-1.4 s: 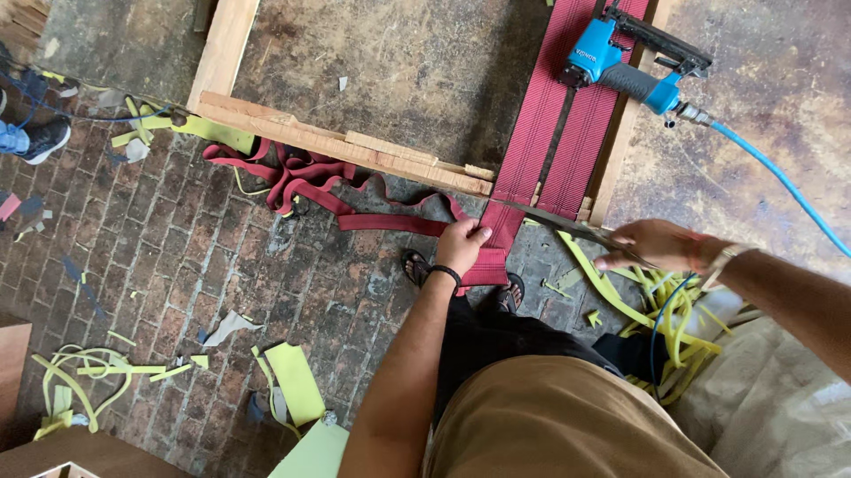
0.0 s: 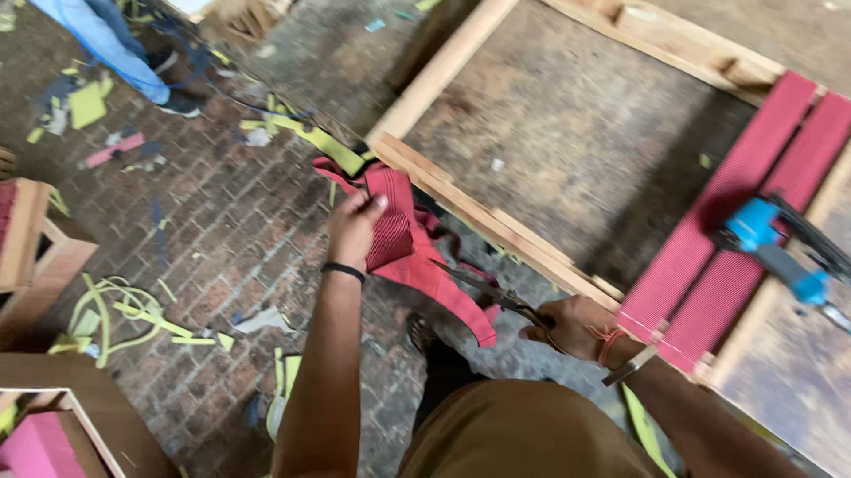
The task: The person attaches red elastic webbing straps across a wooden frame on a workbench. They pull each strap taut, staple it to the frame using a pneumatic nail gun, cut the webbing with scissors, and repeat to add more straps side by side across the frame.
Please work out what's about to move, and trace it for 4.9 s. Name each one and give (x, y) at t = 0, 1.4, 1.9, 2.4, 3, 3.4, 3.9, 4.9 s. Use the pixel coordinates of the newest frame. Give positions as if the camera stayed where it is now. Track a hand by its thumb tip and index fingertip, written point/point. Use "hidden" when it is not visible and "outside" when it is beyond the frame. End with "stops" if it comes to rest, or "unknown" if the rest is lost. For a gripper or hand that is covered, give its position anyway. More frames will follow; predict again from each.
brass-handled scissors: (505, 300) (381, 62) (386, 68) stops
red elastic webbing strap: (392, 232) (332, 147) (326, 144) (413, 194) (590, 265) (661, 199) (698, 200) (679, 224)
red elastic webbing strap: (445, 295) (344, 72) stops
left hand: (384, 203)/(387, 199) (315, 99)/(318, 101) (324, 78)/(337, 88) (404, 132)/(406, 163) (619, 191)/(613, 206) (691, 72)/(707, 71) (725, 100)/(717, 111) (733, 161)/(747, 146)
right hand: (523, 335)/(542, 327) (395, 77)/(401, 70) (332, 156)/(335, 130) (409, 221)/(417, 213) (518, 340)/(529, 322) (611, 320)/(617, 314) (699, 196)/(721, 204) (738, 173)/(759, 151)

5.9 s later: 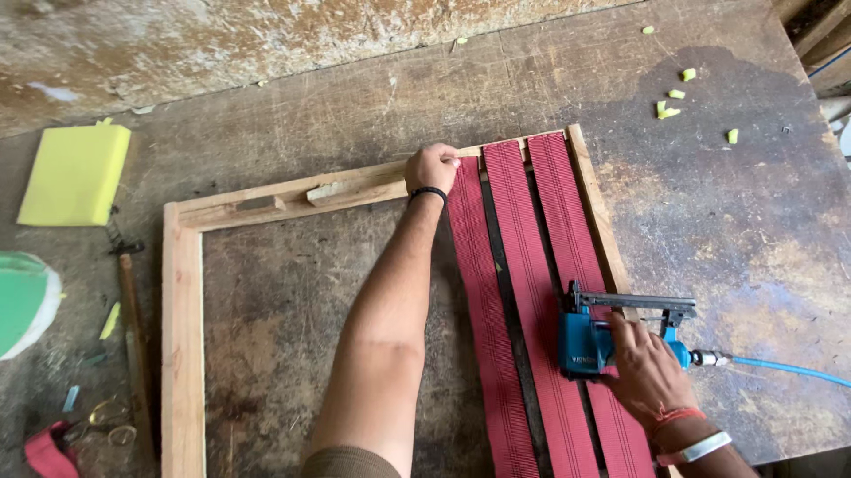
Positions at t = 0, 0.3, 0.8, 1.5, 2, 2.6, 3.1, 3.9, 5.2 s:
blue pneumatic staple gun: (605, 339) (585, 286) (513, 148) (501, 151) (486, 149) (528, 168) (506, 166) hidden (515, 217)
red elastic webbing strap: (487, 312) (482, 299) (491, 292) (492, 293) (492, 300) stops
red elastic webbing strap: (48, 451) (48, 451) (48, 451) (48, 451) (48, 451) (48, 451) (48, 451) (90, 457) (410, 375)
left hand: (456, 158)/(454, 154) (456, 157)/(452, 157) (456, 153)/(453, 155) (456, 158)/(454, 152) (431, 160)/(422, 128) (416, 149)/(412, 126) (330, 392)/(327, 384) outside (396, 372)/(396, 349)
right hand: (592, 377)/(611, 311) (578, 323)/(595, 295) (498, 165)/(504, 170) (485, 165)/(491, 172) (470, 167)/(480, 175) (517, 206)/(535, 163) (505, 205)/(503, 172) (255, 460)/(257, 437) (415, 267)/(412, 230)

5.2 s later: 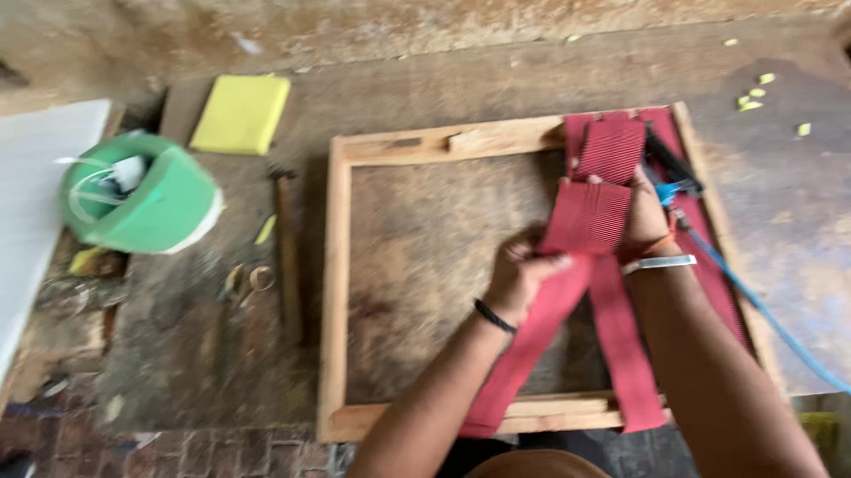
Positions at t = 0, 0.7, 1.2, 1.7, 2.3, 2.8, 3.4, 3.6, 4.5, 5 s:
blue pneumatic staple gun: (668, 179) (668, 179) (668, 179) (668, 179) (635, 158) (586, 108) (565, 113) (560, 113) (638, 193) (650, 195)
red elastic webbing strap: (565, 272) (553, 258) (547, 266) (546, 263) (516, 251) (522, 249) (526, 249) (526, 247) (524, 243) (543, 270)
left hand: (564, 260)/(565, 241) (541, 186)/(532, 174) (556, 199)/(554, 184) (543, 187)/(543, 189) (536, 134)/(531, 130) (538, 137)/(532, 134) (528, 146)/(522, 113) (527, 144)/(516, 110) (531, 275)/(493, 251) (526, 363)/(501, 335)
right hand: (595, 171)/(591, 145) (555, 256)/(548, 246) (573, 198)/(570, 182) (569, 187)/(572, 172) (635, 200)/(646, 158) (577, 139)/(581, 146) (559, 142)/(565, 149) (554, 143)/(561, 149) (637, 230)/(637, 196) (655, 433)/(652, 338)

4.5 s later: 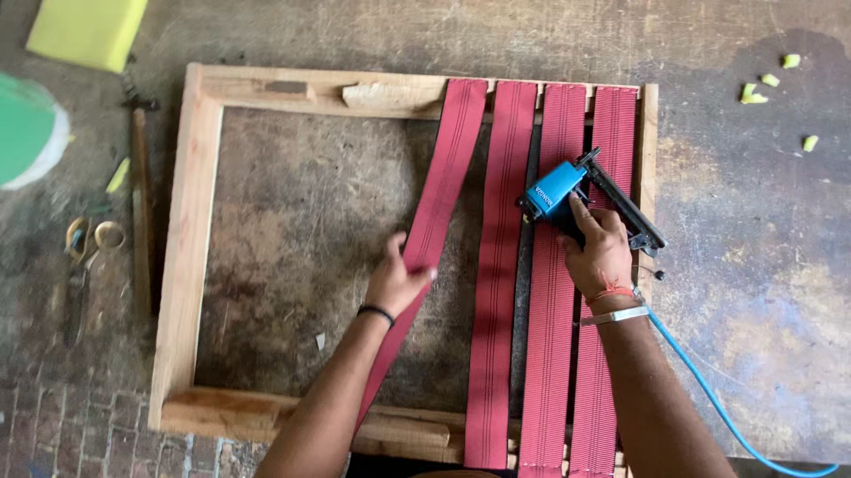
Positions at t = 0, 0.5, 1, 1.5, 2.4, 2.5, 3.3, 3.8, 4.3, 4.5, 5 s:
blue pneumatic staple gun: (574, 199) (584, 208) (584, 208) (584, 208) (584, 208) (584, 208) (585, 223) (594, 468) outside outside outside
red elastic webbing strap: (497, 266) (497, 266) (507, 273) (494, 254) (494, 286) (494, 281) (499, 271) (503, 278) (504, 292) (504, 298) (510, 294)
red elastic webbing strap: (425, 239) (424, 297) (425, 308) stops
left hand: (437, 271)/(401, 234) (401, 371)/(378, 339) (518, 279)/(521, 270) (500, 302)/(513, 315) (491, 409)/(498, 422) (490, 407)/(497, 419) (500, 437)/(503, 448) (499, 440)/(503, 446) (503, 439)/(493, 452) (505, 440)/(495, 453) (499, 436)/(498, 443)
right hand: (564, 242)/(575, 201) (509, 465)/(535, 373) (520, 429)/(543, 370) (523, 409)/(540, 354) (511, 418)/(536, 352) (513, 421)/(536, 354) (552, 265)/(607, 204) outside/(585, 461) outside outside outside

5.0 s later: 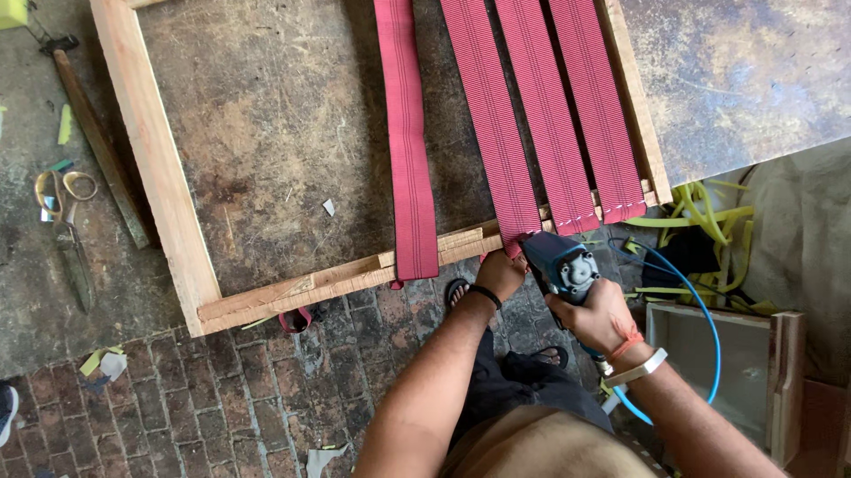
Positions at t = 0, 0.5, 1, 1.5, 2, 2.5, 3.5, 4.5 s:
blue pneumatic staple gun: (564, 271) (570, 260) (559, 266) (581, 112) (569, 117) (569, 117) (569, 117) (550, 279)
red elastic webbing strap: (489, 106) (489, 103) (490, 106) (484, 84) (464, 43) stops
red elastic webbing strap: (406, 126) (406, 126) (406, 126) (406, 126) (404, 90) (421, 47) (429, 92) (447, 113)
left hand: (528, 255)/(529, 264) (537, 245)/(535, 265) (527, 255)/(518, 273) (522, 277)/(511, 272) (415, 104)/(412, 105) (456, 166)/(470, 173) (470, 237)/(478, 241) (493, 255)/(501, 264)
right hand: (552, 298)/(565, 306) (555, 287)/(564, 291) (557, 299)/(572, 305) (570, 151)/(579, 92) (503, 231)/(500, 155) (491, 210)/(488, 139) (503, 225)/(491, 149) (536, 303)/(551, 313)

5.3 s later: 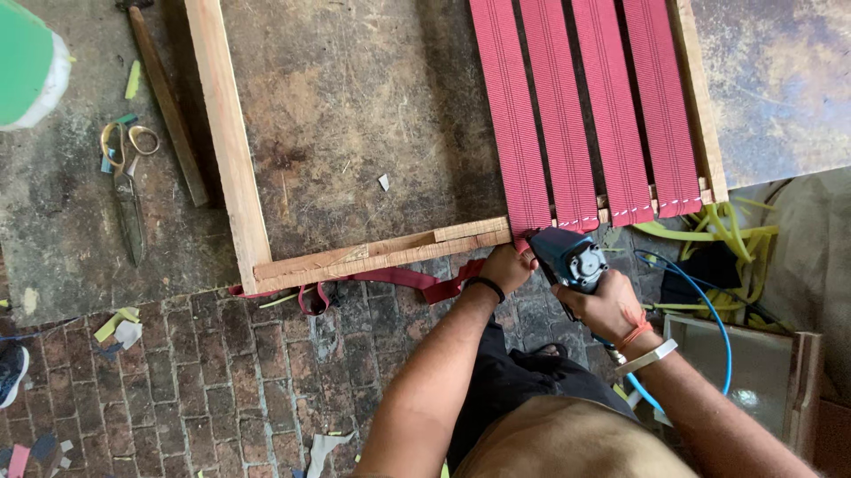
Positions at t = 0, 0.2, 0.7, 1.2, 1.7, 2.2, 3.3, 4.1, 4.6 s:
blue pneumatic staple gun: (572, 263) (568, 258) (579, 225) (462, 121) (230, 62) (234, 84) (318, 108) (542, 139) (535, 137)
red elastic webbing strap: (511, 106) (506, 94) (489, 50) (447, 23) stops
small strip of staples: hidden hidden hidden hidden hidden (143, 144) (207, 116) (413, 149) (474, 97)
left hand: (536, 251)/(531, 265) (541, 245)/(540, 264) (538, 235)/(529, 237) (427, 190)/(400, 157) (225, 170)/(246, 194) (144, 154)/(139, 140) (203, 125)/(211, 117) (421, 120)/(442, 83) (469, 101)/(467, 83)
right hand: (558, 290)/(573, 300) (556, 286)/(571, 297) (564, 255)/(580, 265) (452, 150)/(441, 143) (242, 86)/(246, 90) (243, 101)/(241, 104) (339, 135)/(321, 116) (553, 167)/(518, 131) (542, 166)/(502, 134)

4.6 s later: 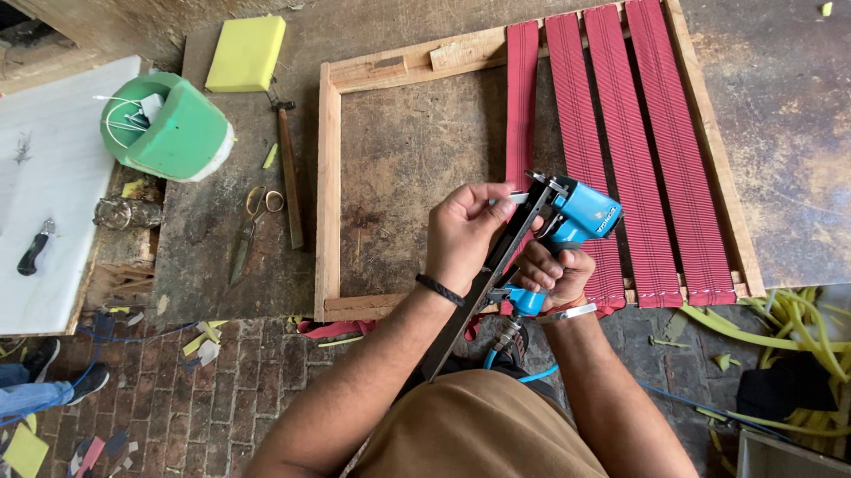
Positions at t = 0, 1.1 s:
blue pneumatic staple gun: (558, 232) (548, 274)
left hand: (509, 200)/(509, 188) (479, 261)/(508, 283)
right hand: (570, 255)/(537, 226) (538, 294)/(518, 260)

